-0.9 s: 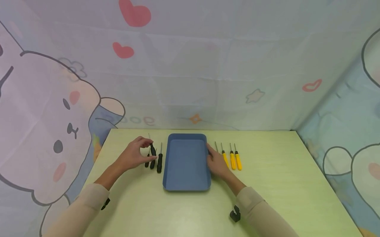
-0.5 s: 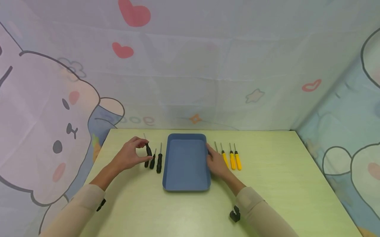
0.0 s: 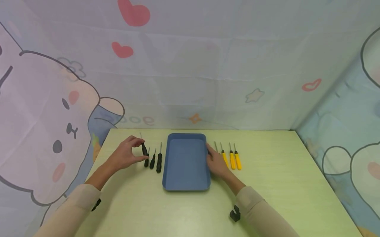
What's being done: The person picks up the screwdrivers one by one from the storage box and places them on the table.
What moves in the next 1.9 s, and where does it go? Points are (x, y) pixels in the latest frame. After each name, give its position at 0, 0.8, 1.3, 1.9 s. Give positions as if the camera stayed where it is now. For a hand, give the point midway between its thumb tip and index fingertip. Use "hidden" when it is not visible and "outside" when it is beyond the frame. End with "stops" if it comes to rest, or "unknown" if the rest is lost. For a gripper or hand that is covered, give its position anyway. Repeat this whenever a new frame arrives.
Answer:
black-handled screwdriver: (144, 148) (140, 152) (139, 156) (140, 158)
left hand: (148, 148) (144, 151) (143, 155) (144, 157)

